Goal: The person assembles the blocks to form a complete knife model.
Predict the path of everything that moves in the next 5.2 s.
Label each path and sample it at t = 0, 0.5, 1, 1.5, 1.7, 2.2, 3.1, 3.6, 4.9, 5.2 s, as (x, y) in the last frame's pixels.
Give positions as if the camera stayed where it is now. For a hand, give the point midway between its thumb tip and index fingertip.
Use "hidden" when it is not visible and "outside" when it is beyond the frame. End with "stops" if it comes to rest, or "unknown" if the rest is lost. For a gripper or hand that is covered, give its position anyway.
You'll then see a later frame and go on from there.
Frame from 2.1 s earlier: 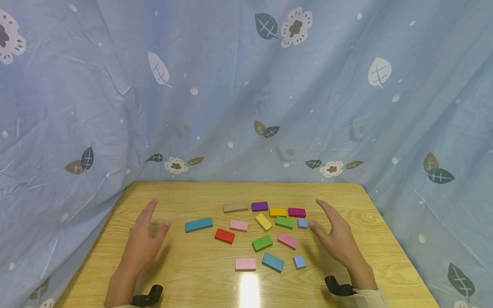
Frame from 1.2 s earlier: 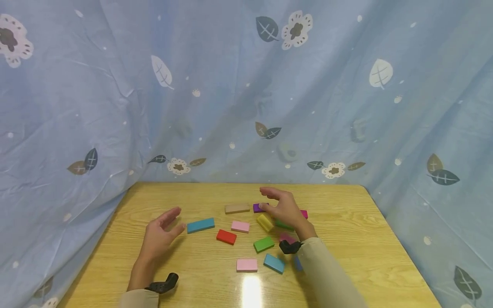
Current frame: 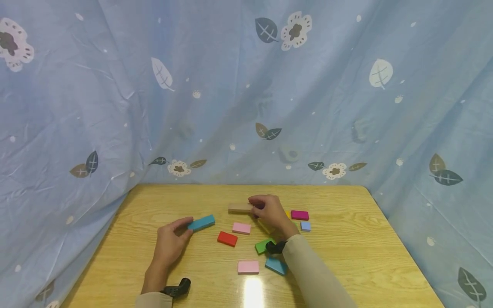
long natural wood block: (240, 208) (239, 217) (239, 220) (235, 220) stops
purple block: (262, 207) (262, 207) (262, 207) (262, 207) (262, 207) (262, 207) (262, 207) (263, 210) (258, 217) (257, 221)
left hand: (192, 226) (196, 220) (200, 220) stops
right hand: (250, 206) (247, 215) (248, 220) (244, 220) (243, 221) (242, 221) (251, 211) (269, 206) (266, 218) (264, 221)

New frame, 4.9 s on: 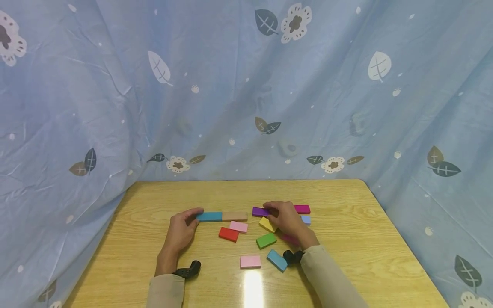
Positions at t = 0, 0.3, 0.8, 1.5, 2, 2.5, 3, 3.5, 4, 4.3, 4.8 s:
right hand: (266, 213) (265, 216) (263, 217) (261, 217) (261, 216) (268, 212) (288, 211) (294, 210) (291, 213) (293, 209) (281, 213)

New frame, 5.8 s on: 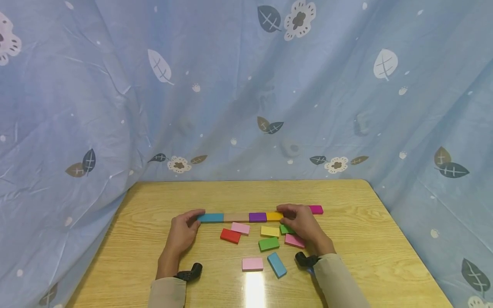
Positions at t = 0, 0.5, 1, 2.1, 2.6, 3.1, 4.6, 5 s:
magenta block: (316, 210) (316, 210) (315, 210) (292, 213) (293, 215) (292, 216) hidden (291, 216)
right hand: (280, 217) (311, 203) (322, 207) (299, 211) (300, 213) (299, 214) (274, 219) (251, 226)

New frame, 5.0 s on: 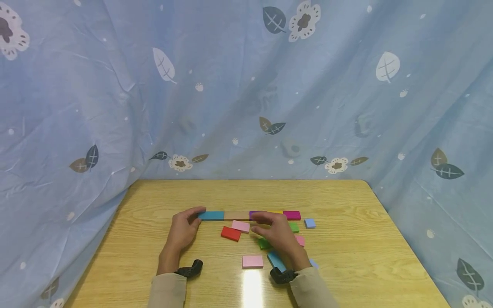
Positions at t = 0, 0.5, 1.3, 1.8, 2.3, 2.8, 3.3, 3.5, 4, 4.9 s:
light pink block: (240, 226) (240, 226) (241, 226) (255, 228) (259, 225) stops
right hand: (252, 225) (248, 227) (246, 230) (261, 229) stops

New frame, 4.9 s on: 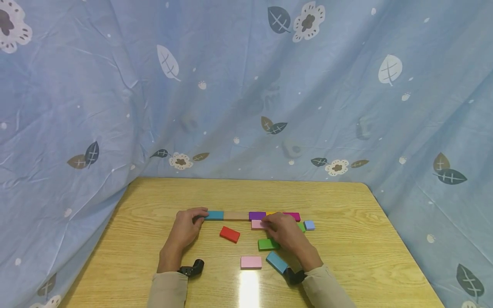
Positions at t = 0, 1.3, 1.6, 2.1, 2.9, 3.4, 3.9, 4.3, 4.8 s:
red block: (230, 234) (230, 234) (230, 234) (238, 223) stops
right hand: (263, 227) (237, 236) (235, 237) (243, 225) (245, 226) (244, 226) (245, 226) (257, 227) (273, 242)

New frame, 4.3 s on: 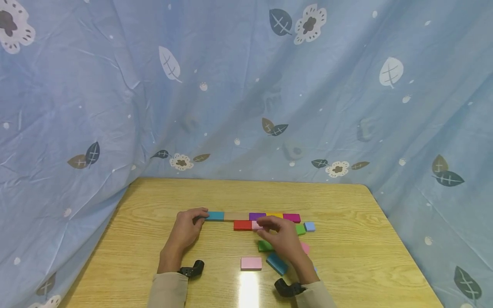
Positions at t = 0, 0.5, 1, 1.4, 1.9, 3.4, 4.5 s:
green block: (265, 246) (269, 245) (275, 245) (275, 246) (274, 245) (242, 235) (241, 235)
right hand: (258, 229) (274, 244) (288, 249) (285, 250) (280, 249) (248, 239) (245, 238)

